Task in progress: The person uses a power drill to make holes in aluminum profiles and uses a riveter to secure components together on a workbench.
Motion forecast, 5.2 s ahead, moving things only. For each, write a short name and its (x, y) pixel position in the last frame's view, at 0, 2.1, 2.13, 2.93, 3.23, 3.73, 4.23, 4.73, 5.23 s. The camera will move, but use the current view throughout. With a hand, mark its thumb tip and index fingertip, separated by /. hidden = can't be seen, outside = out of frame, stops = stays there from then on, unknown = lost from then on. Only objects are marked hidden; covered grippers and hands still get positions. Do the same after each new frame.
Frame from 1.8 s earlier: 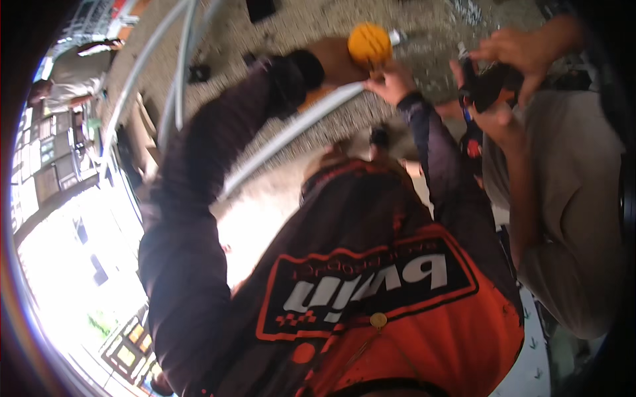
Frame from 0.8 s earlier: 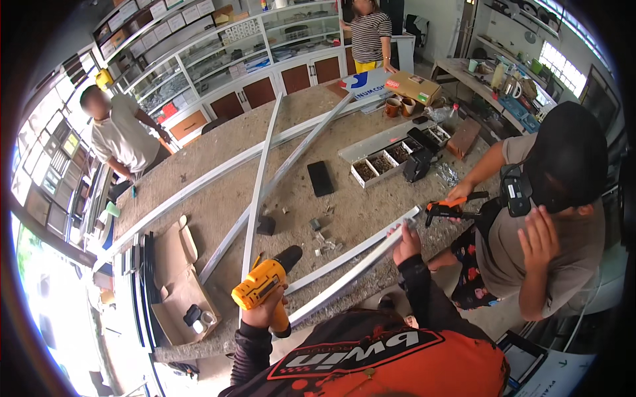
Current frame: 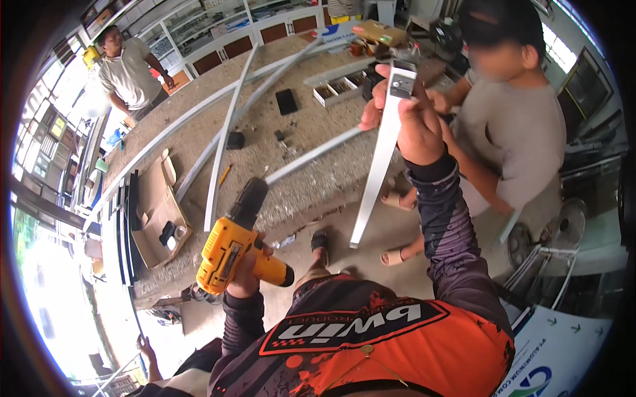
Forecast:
yellow and black cordless drill: (233, 246) (304, 276) (303, 276) (286, 275) (281, 275) (276, 275) (277, 276) (285, 272) (282, 269)
short aluminum profile with end bracket: (381, 164) (385, 270) (384, 270) (365, 203) (364, 201) (359, 201) stops
left hand: (251, 255)/(246, 230) (315, 281)/(304, 241) (314, 283)/(302, 242) (304, 286)/(294, 260) (300, 285)/(293, 265) (296, 289)/(285, 262) (292, 292)/(286, 267) (306, 289)/(302, 276) (301, 286)/(296, 268)
right hand: (409, 100)/(381, 66) (359, 206)/(366, 204) (358, 207)/(366, 204) (358, 217)/(375, 211) (356, 220)/(376, 210) (350, 218)/(369, 210) stops

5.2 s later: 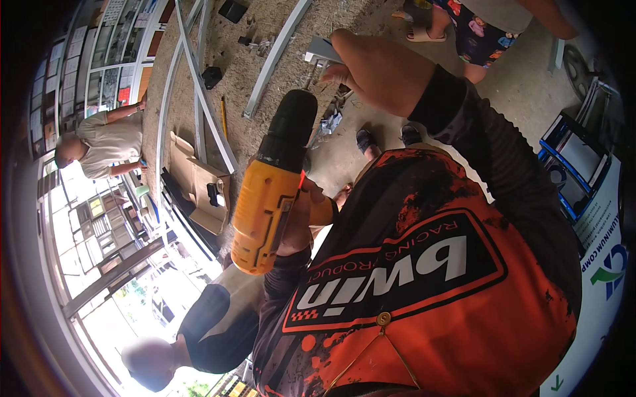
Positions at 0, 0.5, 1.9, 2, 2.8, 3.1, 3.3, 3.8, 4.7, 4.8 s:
yellow and black cordless drill: (272, 189) (274, 187) (286, 190) (288, 188) (309, 208) (313, 212) (312, 213) (313, 213) (308, 209) (303, 203)
short aluminum profile with end bracket: (322, 52) (325, 52) (340, 74) (421, 144) (370, 104) (373, 110) (372, 112) (373, 115) (373, 121) (367, 114)
left hand: (305, 197)/(290, 177) (306, 196)/(296, 177) (311, 193)/(300, 177) (319, 200)/(307, 176) (330, 208)/(316, 179) (334, 218)/(311, 185) (337, 220)/(311, 186) (341, 217)/(312, 184) (332, 209)/(315, 188) (327, 208)/(316, 189)
right hand: (324, 76)/(348, 56) (327, 77)/(350, 56) (339, 92)/(347, 81) (348, 97)/(351, 94) (357, 124)/(373, 115) (362, 129)/(373, 113) (363, 131)/(371, 112) (363, 134)/(373, 119) (362, 144)/(373, 120) (356, 145)/(371, 116)

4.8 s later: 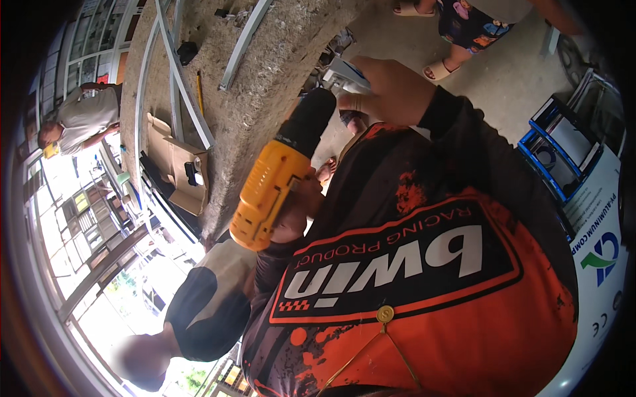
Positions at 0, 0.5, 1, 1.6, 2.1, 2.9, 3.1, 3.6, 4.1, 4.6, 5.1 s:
yellow and black cordless drill: (280, 174) (276, 160) (286, 161) (289, 156) (286, 157) (256, 129) (256, 115) (215, 112) (220, 107) stops
short aluminum profile with end bracket: (349, 74) (417, 128) (417, 116) (421, 119) (422, 106) (380, 22) outside outside outside (319, 5) (321, 2)
left hand: (306, 178)/(294, 158) (301, 174)/(290, 151) (309, 174)/(293, 143) (320, 165)/(308, 137) (310, 166)/(298, 141) (260, 139)/(236, 124) (257, 129)/(237, 114) (241, 86)/(221, 77) (263, 65)/(251, 60) (273, 89)/(262, 81) (274, 94)/(264, 84)
right hand: (337, 107)/(354, 78) (332, 108)/(351, 92) (350, 66)/(362, 99) (347, 66)/(362, 99) (367, 46)/(370, 86) outside outside unknown

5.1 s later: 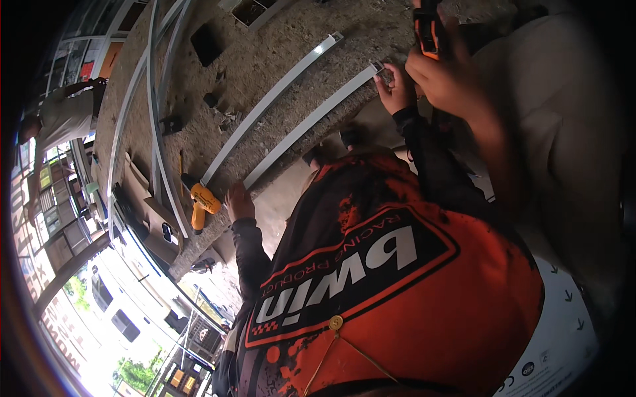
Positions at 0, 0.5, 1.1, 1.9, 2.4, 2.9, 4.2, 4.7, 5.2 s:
short aluminum profile with end bracket: (309, 121) (305, 126) (297, 134) (294, 134) (300, 134) (300, 133) (314, 123) (313, 124) (306, 130)
left hand: (247, 192)/(240, 179) (248, 194)/(241, 180) (110, 285)/(109, 287) (131, 271)/(125, 271) (139, 261)/(128, 261) (143, 246)/(127, 245) (291, 156)/(281, 146) stops
right hand: (375, 76)/(384, 67) (325, 116)/(330, 106) (318, 120)/(319, 107) (314, 120)/(317, 108) (316, 120)/(319, 108) (315, 121)/(318, 108) (371, 79)/(376, 64) (372, 76)/(377, 59) (373, 74)/(372, 65)

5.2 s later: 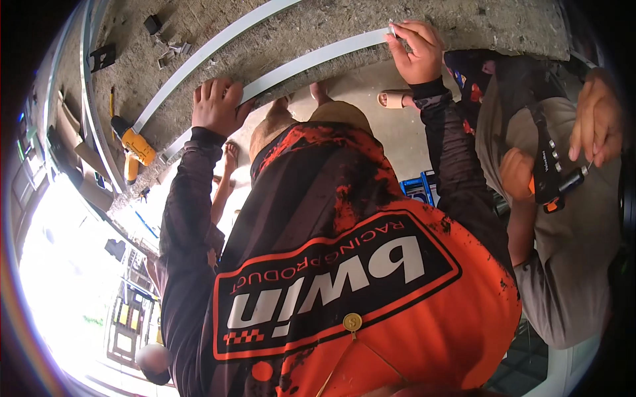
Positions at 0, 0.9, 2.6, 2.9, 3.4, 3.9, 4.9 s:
yellow and black cordless drill: (135, 147) (138, 137) (382, 40) (399, 12) (409, 12) outside (263, 34)
short aluminum profile with end bracket: (273, 76) (263, 83) (267, 70) (263, 69) (264, 67) (269, 69) (282, 77)
left hand: (249, 102)/(240, 86) (145, 148)/(123, 132) (388, 74)/(413, 53) (388, 42)/(398, 29) (392, 43)/(401, 27) (421, 3)/outside (280, 56)/(280, 39)
right hand: (388, 36)/(392, 26) (361, 43)/(382, 40) (292, 7)/outside (290, 24)/(294, 7) (289, 12)/outside (292, 32)/(303, 29) (392, 43)/(396, 38)

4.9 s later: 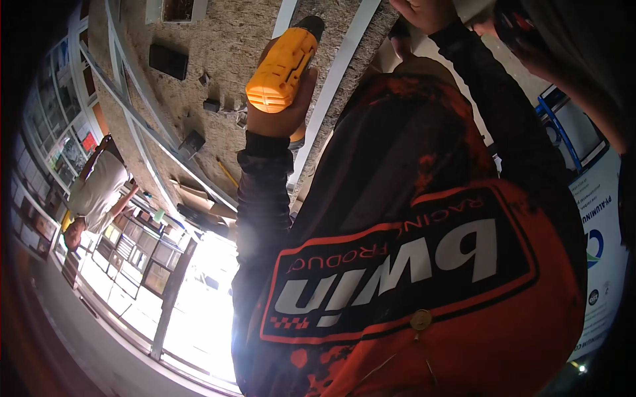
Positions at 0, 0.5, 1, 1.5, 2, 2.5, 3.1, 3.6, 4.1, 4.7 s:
yellow and black cordless drill: (284, 67) (260, 31) outside outside outside outside outside outside outside outside
short aluminum profile with end bracket: (331, 84) (341, 62) (343, 60) (342, 60) (343, 62) (342, 59) (341, 60) (332, 77) stops
left hand: (311, 74)/(300, 61) (299, 55)/(293, 39) (332, 6)/outside (341, 11)/outside (347, 8)/outside (340, 6)/outside (335, 1)/outside outside outside outside

